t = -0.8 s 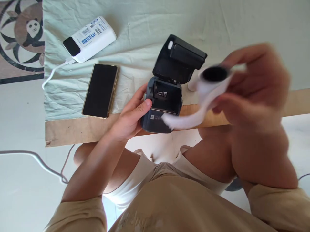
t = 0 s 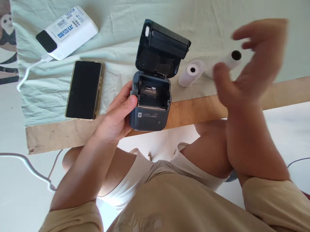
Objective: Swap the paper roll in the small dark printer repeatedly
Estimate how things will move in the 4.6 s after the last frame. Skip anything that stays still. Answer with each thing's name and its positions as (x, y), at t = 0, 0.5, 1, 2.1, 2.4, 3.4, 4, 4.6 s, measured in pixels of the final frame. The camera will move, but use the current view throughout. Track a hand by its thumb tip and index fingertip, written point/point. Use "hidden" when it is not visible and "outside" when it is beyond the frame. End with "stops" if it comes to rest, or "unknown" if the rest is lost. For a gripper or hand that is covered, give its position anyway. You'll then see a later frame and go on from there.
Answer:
small dark portable printer: (153, 95) (151, 95) (152, 97) (146, 95) (150, 93) (147, 98) stops
thicker paper roll with small core: (191, 73) (187, 75) (224, 65) (146, 106) (153, 107) (149, 121) (145, 124) (147, 122)
left hand: (130, 87)/(147, 85) (131, 88)/(145, 87) (135, 89)/(145, 87) (145, 109)/(143, 86) (151, 120)/(143, 85) (150, 115)/(139, 86) (134, 95)/(142, 94) (125, 86)/(143, 90)
right hand: (209, 70)/(215, 44) (181, 82)/(174, 59) (161, 82)/(169, 48) (148, 118)/(151, 125) (171, 87)/(175, 66) unknown

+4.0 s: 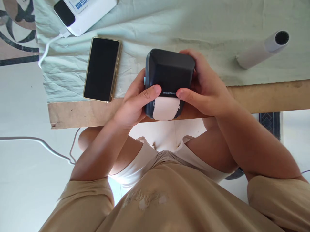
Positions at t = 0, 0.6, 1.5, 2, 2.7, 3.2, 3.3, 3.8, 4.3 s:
small dark portable printer: (169, 82) (169, 81) (175, 76) (182, 78) (172, 80) (171, 78) (171, 79) (172, 79) (169, 79)
thin paper roll with wide black core: (264, 49) (264, 49) (264, 49) (264, 49) (264, 49) (264, 49) (263, 50) (273, 40) (187, 79)
thicker paper roll with small core: (166, 108) (169, 106) (175, 86) (183, 94) (224, 58) (218, 57) stops
left hand: (158, 75)/(164, 76) (150, 63)/(165, 72) (160, 73)/(166, 78) (170, 88)/(172, 82) (158, 76)/(160, 71) (158, 77)/(160, 71) (159, 75)/(161, 71) (158, 75)/(161, 72) (156, 76)/(160, 74)
right hand: (177, 100)/(171, 58) (175, 95)/(178, 53) (196, 68)/(196, 71) (186, 98)/(178, 84) (205, 73)/(212, 57) (263, 50)/(283, 17) (245, 61)/(263, 32) (268, 41)/(271, 22) (181, 87)/(171, 61)

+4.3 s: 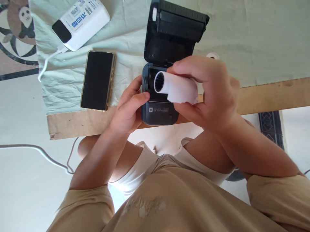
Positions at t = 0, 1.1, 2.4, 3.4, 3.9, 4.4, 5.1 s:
small dark portable printer: (161, 87) (163, 89) (160, 91) (164, 85) (168, 90) (166, 94) (168, 91)
thin paper roll with wide black core: (175, 88) (164, 101) (160, 115) (164, 96) (168, 101) (191, 84) (229, 55)
left hand: (147, 86)/(153, 83) (162, 105)/(156, 84) (138, 74)/(151, 81) (146, 79)/(155, 83) (156, 92)/(160, 88) (157, 89)/(161, 88) (163, 87)/(160, 84)
right hand: (173, 94)/(161, 70) (189, 82)/(183, 50) (163, 101)/(159, 64) (189, 78)/(180, 75) (173, 99)/(168, 98) unknown

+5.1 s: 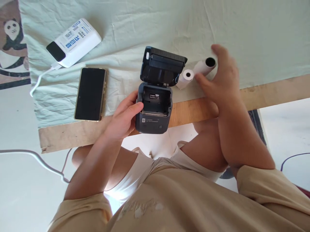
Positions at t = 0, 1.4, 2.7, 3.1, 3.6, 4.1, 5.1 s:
thicker paper roll with small core: (185, 79) (185, 90) (154, 110) (155, 112) (155, 122) (154, 124) (150, 122)
left hand: (150, 99)/(148, 96) (145, 97)/(146, 97) (153, 117)/(146, 87) (153, 120)/(146, 90) (155, 120)/(146, 91) (150, 117)/(144, 88) (131, 90)/(148, 84)
right hand: (200, 76)/(207, 52) (177, 99)/(178, 74) unknown

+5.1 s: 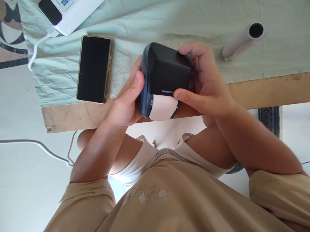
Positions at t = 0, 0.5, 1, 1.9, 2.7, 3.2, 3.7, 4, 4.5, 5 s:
thin paper roll with wide black core: (244, 41) (244, 41) (244, 41) (244, 41) (244, 41) (244, 41) (267, 13) (257, 34) (289, 11) (222, 44)
thicker paper roll with small core: (163, 108) (158, 109) (166, 85) hidden (208, 59) (212, 53) stops
left hand: (141, 61)/(164, 55) (131, 58)/(153, 71) (136, 59)/(157, 73) (133, 58)/(153, 81) (143, 61)/(155, 78) (136, 59)/(155, 77) (145, 63)/(153, 81) (145, 64)/(155, 77) (145, 67)/(155, 80) (146, 68)/(153, 80)

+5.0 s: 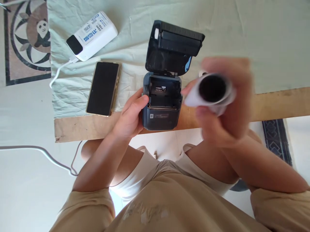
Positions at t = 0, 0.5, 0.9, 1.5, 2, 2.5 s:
small dark portable printer: (163, 95) (160, 95) (157, 93) (164, 101) (162, 103) (161, 102)
thin paper roll with wide black core: (211, 72) (163, 95) (157, 104) (167, 123) (161, 129) hidden
left hand: (148, 90)/(154, 98) (147, 91)/(153, 96) (150, 97)/(154, 93) (163, 120)/(146, 75) (152, 111)/(156, 93) unknown

